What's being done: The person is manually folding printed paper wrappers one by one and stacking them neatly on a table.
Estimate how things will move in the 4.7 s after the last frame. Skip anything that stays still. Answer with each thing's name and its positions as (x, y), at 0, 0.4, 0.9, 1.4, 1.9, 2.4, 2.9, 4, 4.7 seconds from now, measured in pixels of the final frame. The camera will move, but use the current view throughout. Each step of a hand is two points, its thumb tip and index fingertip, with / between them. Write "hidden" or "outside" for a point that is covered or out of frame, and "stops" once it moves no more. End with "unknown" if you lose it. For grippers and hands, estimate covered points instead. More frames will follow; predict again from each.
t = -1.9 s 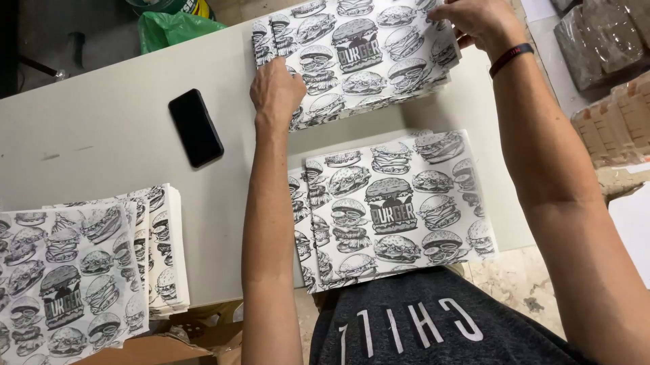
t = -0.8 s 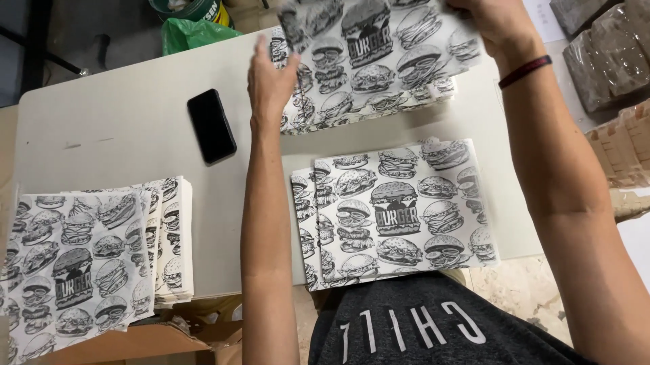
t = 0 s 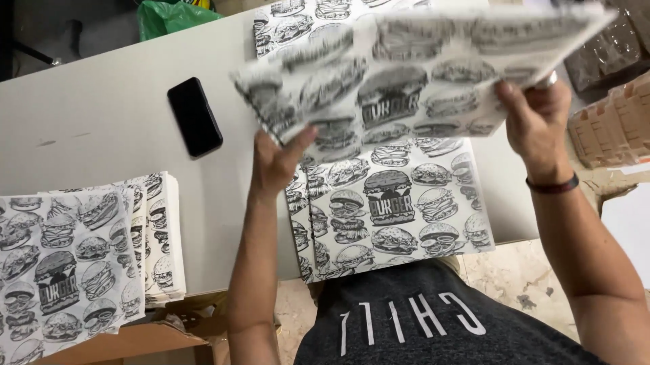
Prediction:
bundle of burger-print wrappers: (394, 93) (407, 149) (406, 150) (410, 153) (411, 147) (422, 174) stops
left hand: (318, 132)/(315, 112) (333, 182)/(329, 162) (333, 178)/(331, 163) (342, 178)/(340, 166) (366, 170)/(349, 153) (372, 190)/(367, 183) (358, 194)/(331, 166) (287, 114)/(267, 89) (283, 117)/(270, 93)
right hand: (502, 87)/(503, 74) (488, 146)/(488, 125) (459, 160)/(453, 146) (448, 159)/(461, 160) (462, 138)/(474, 131) (483, 165)/(487, 160) (483, 156)/(513, 144) (411, 88)/(411, 56) (413, 89)/(412, 70)

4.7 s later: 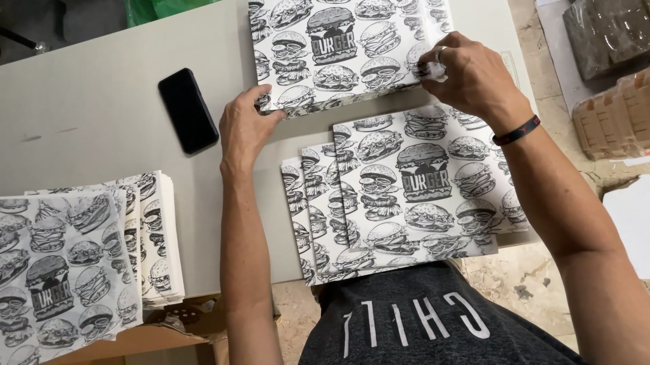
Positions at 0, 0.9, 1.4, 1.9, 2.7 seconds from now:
left hand: (282, 113)/(269, 87) (285, 115)/(263, 82) (269, 92)/(255, 84) stops
right hand: (422, 85)/(422, 64) (464, 38)/(465, 25) (447, 41)/(451, 42) (429, 33)/(430, 41) (390, 24)/(397, 30)

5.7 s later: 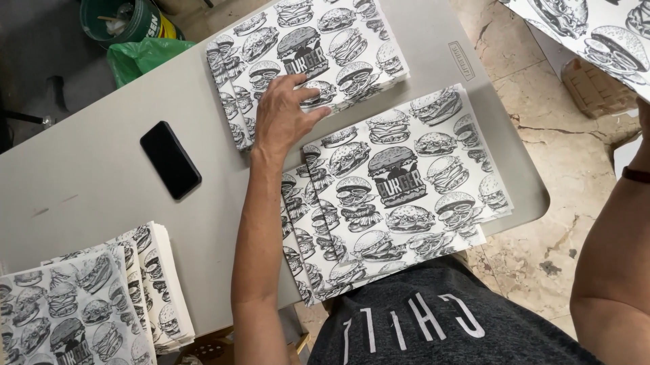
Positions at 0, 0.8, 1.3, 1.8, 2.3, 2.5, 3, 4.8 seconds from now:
thin bundle of burger-print wrappers: hidden hidden (404, 49) (329, 151) (317, 211) stops
bundle of burger-print wrappers: (305, 53) (305, 53) (305, 53) (305, 53) (305, 53) (305, 53) (305, 53) (339, 28)
left hand: (324, 107)/(318, 92) (324, 111)/(315, 88) (208, 115)/(273, 94) (256, 196)/(252, 171) (258, 240)/(254, 225) (263, 242)/(250, 245) (255, 110)/(225, 101) (240, 11)/outside

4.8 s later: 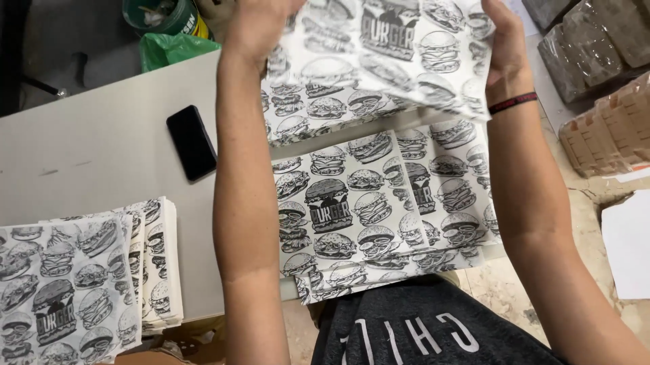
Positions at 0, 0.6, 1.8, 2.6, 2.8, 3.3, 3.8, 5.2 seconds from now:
bundle of burger-print wrappers: (390, 28) (332, 14) (340, 43) (332, 56) (332, 60) (337, 69) stops
left hand: outside (269, 52)/(265, 34) (272, 53)/(269, 56) (274, 71)/(270, 58) (275, 74)/(271, 62) (281, 86)/(271, 84) (307, 136)/(268, 80) (298, 135)/(277, 100)
right hand: (477, 1)/(456, 3) (405, 13)/outside (394, 27)/(393, 5) (377, 31)/(394, 34) (376, 35)/(394, 37) (381, 43)/(408, 45) (417, 60)/(418, 60) (417, 64)/(419, 60)

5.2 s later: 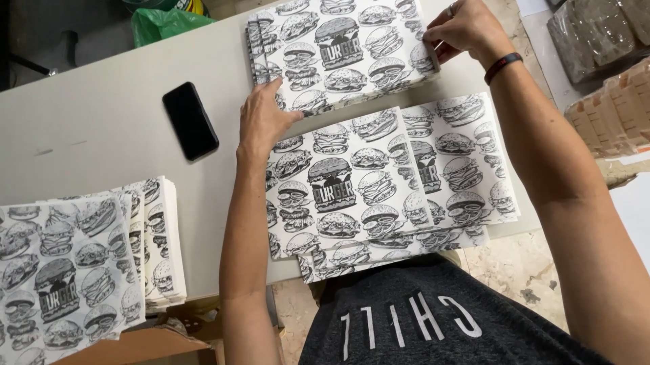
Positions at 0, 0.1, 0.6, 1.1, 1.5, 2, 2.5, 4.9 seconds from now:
thin bundle of burger-print wrappers: (333, 185) (333, 185) (333, 185) (333, 185) (333, 185) (333, 186) (331, 187) (323, 45)
left hand: (300, 114)/(278, 77) (300, 115)/(278, 77) (255, 208)/(233, 190) (293, 262)/(269, 217) (291, 260)/(287, 232) (289, 261)/(287, 236) (291, 263)/(286, 239) (262, 77)/(255, 66)
right hand: (425, 39)/(428, 35) (425, 40)/(427, 36) (427, 157)/(421, 137) (421, 133)/(414, 113) (391, 106)/(390, 102) (385, 119)/(383, 113) (401, 155)/(398, 161) (524, 10)/(519, 14)

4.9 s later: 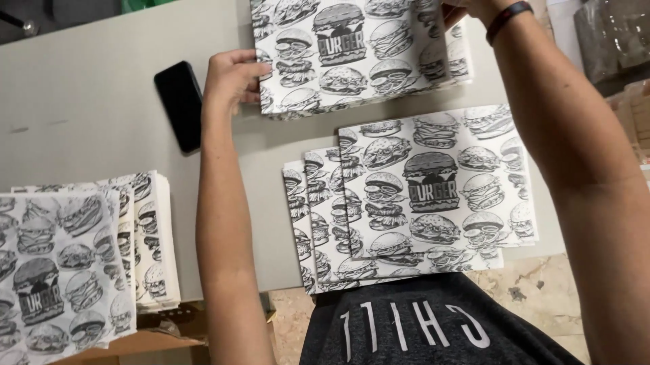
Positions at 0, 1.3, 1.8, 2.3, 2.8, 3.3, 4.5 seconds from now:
bundle of burger-print wrappers: (433, 182) (433, 182) (433, 182) (433, 182) (457, 193) (452, 198) (446, 196)
thin bundle of burger-print wrappers: (341, 35) hidden (345, 48) stops
left hand: (269, 69)/(261, 54) (261, 67)/(246, 46) (345, 183)/(330, 152) (360, 149)/(348, 126) (366, 148)/(348, 117) (387, 167)/(355, 146) (345, 212)/(347, 192)

